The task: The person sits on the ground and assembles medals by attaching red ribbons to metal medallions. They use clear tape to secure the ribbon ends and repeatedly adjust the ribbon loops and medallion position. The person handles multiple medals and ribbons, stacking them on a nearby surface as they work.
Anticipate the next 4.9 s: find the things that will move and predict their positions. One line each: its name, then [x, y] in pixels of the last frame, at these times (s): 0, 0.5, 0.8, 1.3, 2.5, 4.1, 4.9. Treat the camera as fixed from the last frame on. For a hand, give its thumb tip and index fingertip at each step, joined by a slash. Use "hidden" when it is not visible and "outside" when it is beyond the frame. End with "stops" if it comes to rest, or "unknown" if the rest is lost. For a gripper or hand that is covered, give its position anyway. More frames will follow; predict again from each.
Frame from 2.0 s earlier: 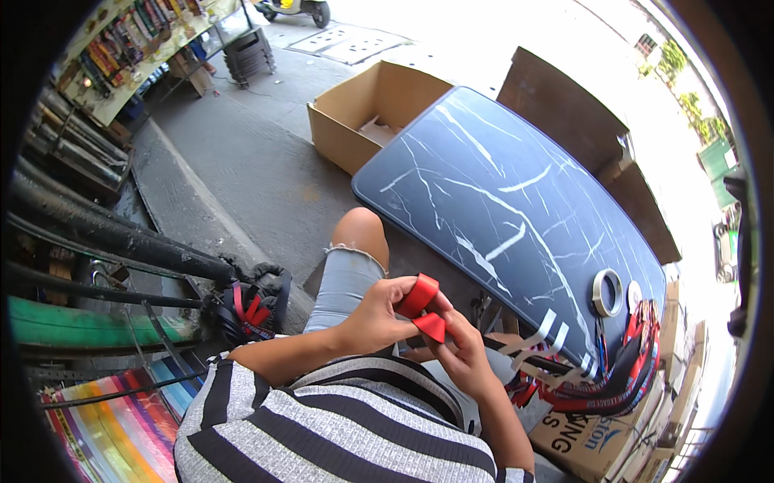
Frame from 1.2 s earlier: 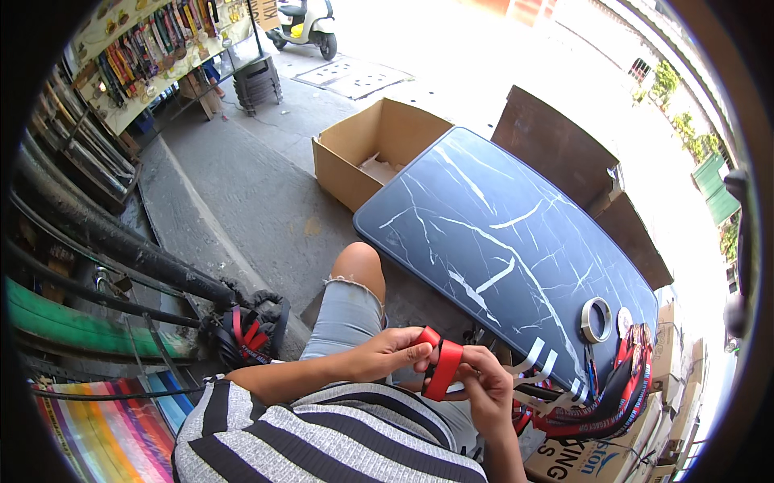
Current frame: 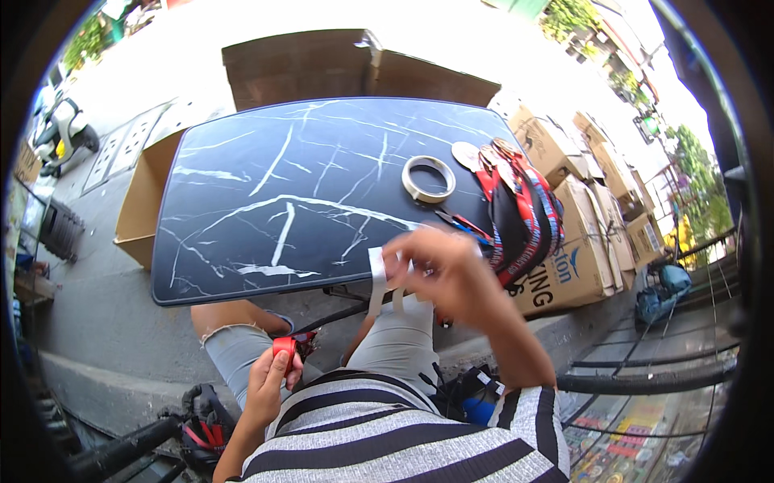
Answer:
bunch of medals with red and black ribbons: [288, 351] [287, 360] [287, 357] [301, 363] [252, 332] [297, 357] [321, 379]
round medal with red and black ribbon: [503, 151] [503, 151] [508, 156] [547, 174] [307, 364] hidden hidden
left hand: [284, 351]/[300, 365] [275, 359]/[293, 376] [280, 357]/[299, 374] [297, 371]/[316, 383] [236, 348]/[257, 339] [317, 368]/[325, 368] [288, 368]/[338, 400]
right hand: [401, 278]/[397, 266] [517, 192]/[497, 160] [520, 194]/[500, 162] [528, 174]/[530, 151] [351, 344]/[345, 345] [343, 357]/[337, 345] [320, 396]/[303, 377]

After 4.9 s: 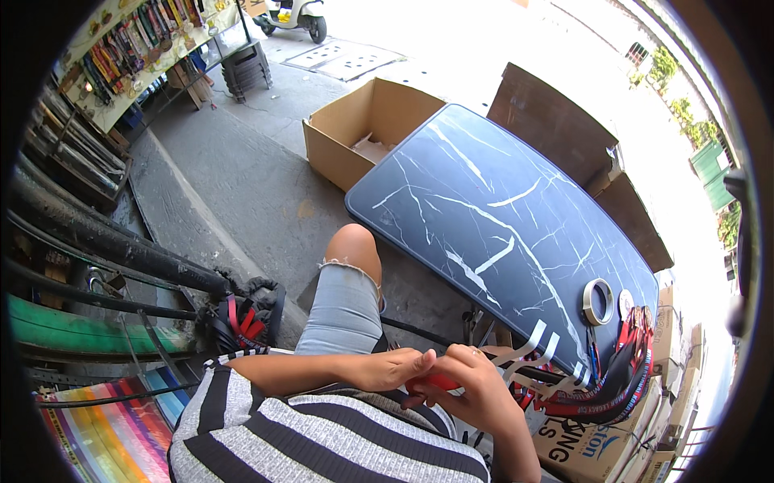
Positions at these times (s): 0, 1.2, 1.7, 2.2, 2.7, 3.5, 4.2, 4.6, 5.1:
bunch of medals with red and black ribbons: [438, 380] [425, 356] [422, 387] [421, 350] [419, 317] [412, 333] [419, 322] [416, 323] [424, 341]
round medal with red and black ribbon: hidden [671, 333] [528, 347] [459, 348] [436, 364] hidden hidden hidden hidden
left hand: [432, 354]/[421, 403] [419, 357]/[410, 373] [409, 406]/[408, 410] [396, 343]/[408, 343] [402, 323]/[407, 318] [430, 342]/[438, 342] [431, 358]/[441, 321] [426, 379]/[433, 335] [427, 365]/[432, 356]
right hand: [423, 392]/[426, 368] [679, 346]/[672, 345] [529, 370]/[510, 324] [431, 369]/[463, 329] [422, 371]/[423, 361] [416, 377]/[412, 363] [433, 378]/[421, 368] [447, 363]/[456, 358] [477, 357]/[477, 332]

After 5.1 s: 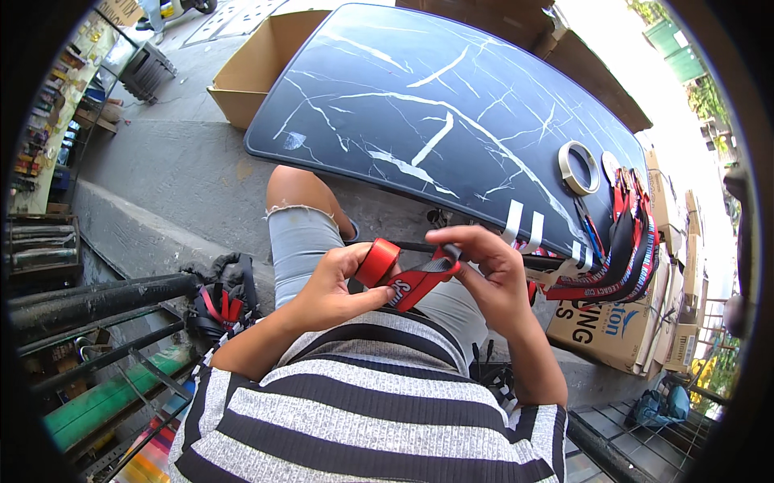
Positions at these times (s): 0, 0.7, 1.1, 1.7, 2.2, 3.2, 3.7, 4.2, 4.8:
bunch of medals with red and black ribbons: [380, 263] [372, 267] [384, 291] [409, 293] [382, 284] [380, 252] [393, 263] [340, 238] [381, 264]
round medal with red and black ribbon: hidden hidden hidden hidden [613, 170] [375, 331] [409, 276] [410, 283] hidden
left hand: [392, 291]/[395, 278] [351, 281]/[375, 297] [341, 262]/[396, 311] [402, 290]/[402, 323] [376, 280]/[392, 312] [291, 241]/[366, 277] [362, 256]/[369, 252] [355, 257]/[367, 245] [389, 286]/[402, 274]
right hand: [446, 265]/[435, 236] [452, 338]/[435, 342] [393, 294]/[392, 277] [635, 191]/[636, 187] [623, 171]/[623, 171] [374, 340]/[375, 317] [410, 296]/[409, 278] [419, 289]/[415, 286] [390, 306]/[380, 298]

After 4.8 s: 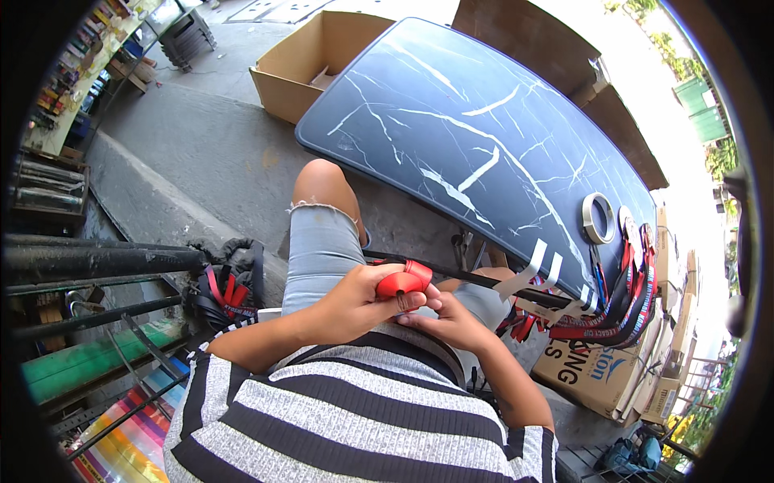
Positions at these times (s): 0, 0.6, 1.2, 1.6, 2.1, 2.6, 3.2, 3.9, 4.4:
bunch of medals with red and black ribbons: [409, 278] [414, 306] [434, 318] [425, 320] [422, 304] [417, 326] [410, 268] [384, 244] [417, 286]
round medal with red and black ribbon: [629, 225] [629, 225] [629, 225] [629, 229] [665, 321] [479, 254] [441, 312] [401, 303] hidden
left hand: [420, 300]/[431, 290] [413, 341]/[429, 326] [436, 323]/[430, 344] [423, 319]/[410, 344] [419, 304]/[414, 329] [364, 362]/[408, 331] [361, 239]/[376, 238] [363, 239]/[393, 246] [424, 292]/[442, 281]
right hand: [408, 319]/[398, 309] [457, 305]/[456, 304] [556, 284]/[558, 275] [620, 228]/[636, 236] [674, 323]/[674, 281] [471, 296]/[485, 176] [425, 323]/[445, 300] [392, 312]/[390, 304] [430, 317]/[430, 306]

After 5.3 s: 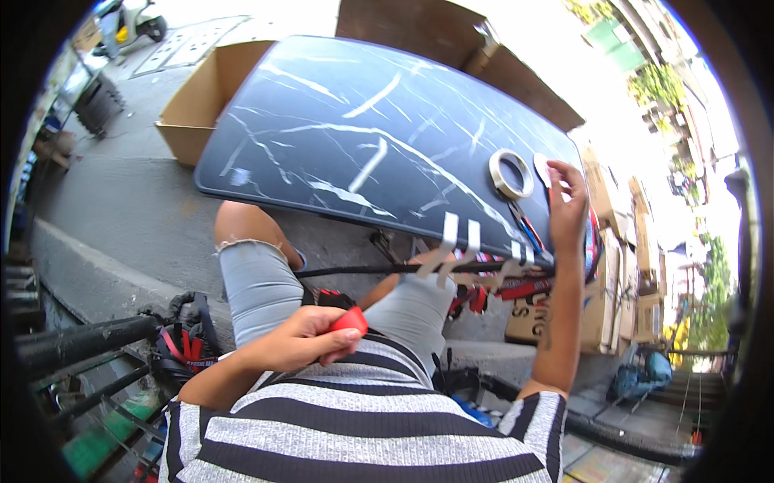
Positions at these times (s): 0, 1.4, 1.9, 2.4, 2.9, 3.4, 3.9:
bunch of medals with red and black ribbons: [346, 321] [348, 322] [356, 325] [304, 300] [327, 280] [315, 280] [331, 286]
round medal with red and black ribbon: [543, 169] [621, 183] [504, 360] [339, 329] [370, 311] [356, 304] hidden
left hand: [359, 336]/[356, 346] [356, 342]/[359, 344] [350, 348]/[352, 346] [290, 302]/[305, 286] [284, 289]/[297, 279] [292, 285]/[298, 269] [344, 299]/[346, 273]
right hand: [548, 182]/[548, 172] [607, 177]/[611, 165] [500, 381]/[506, 342] [352, 347]/[346, 308] [368, 316]/[366, 309] [339, 317]/[342, 313] [358, 320]/[351, 312]

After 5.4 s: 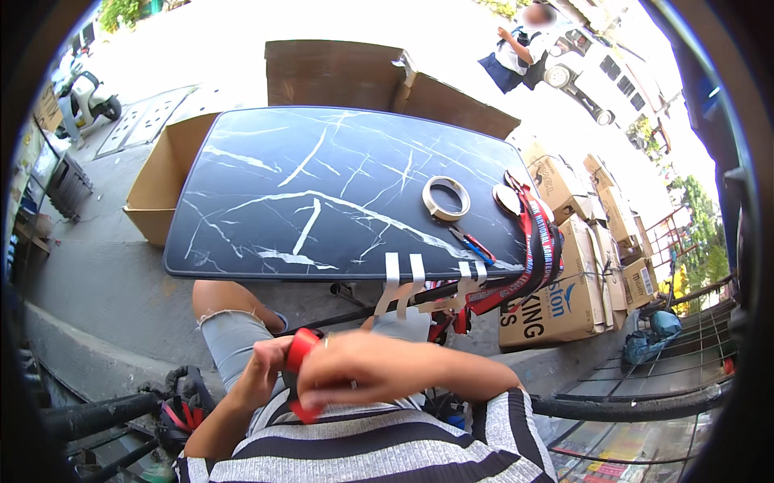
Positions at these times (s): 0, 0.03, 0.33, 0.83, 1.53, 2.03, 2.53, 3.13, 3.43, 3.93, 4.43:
bunch of medals with red and black ribbons: [305, 356] [296, 366] [312, 356] [250, 333] [206, 329] [195, 329] [198, 328] [202, 347] [202, 357] [187, 345] [172, 330]
left hand: [251, 348]/[322, 347] [249, 343]/[324, 348] [273, 327]/[333, 365] [205, 358]/[245, 344] [67, 356]/[96, 274] [46, 349]/[70, 194] unknown
right hand: [323, 406]/[321, 400] [316, 385]/[316, 378] [316, 320]/[317, 330] [309, 361]/[290, 302] [291, 326]/[287, 311] [271, 345]/[263, 315] [297, 315]/[287, 300] [283, 366]/[270, 343] [274, 342]/[275, 322] [278, 358]/[266, 332] [264, 349]/[261, 319]

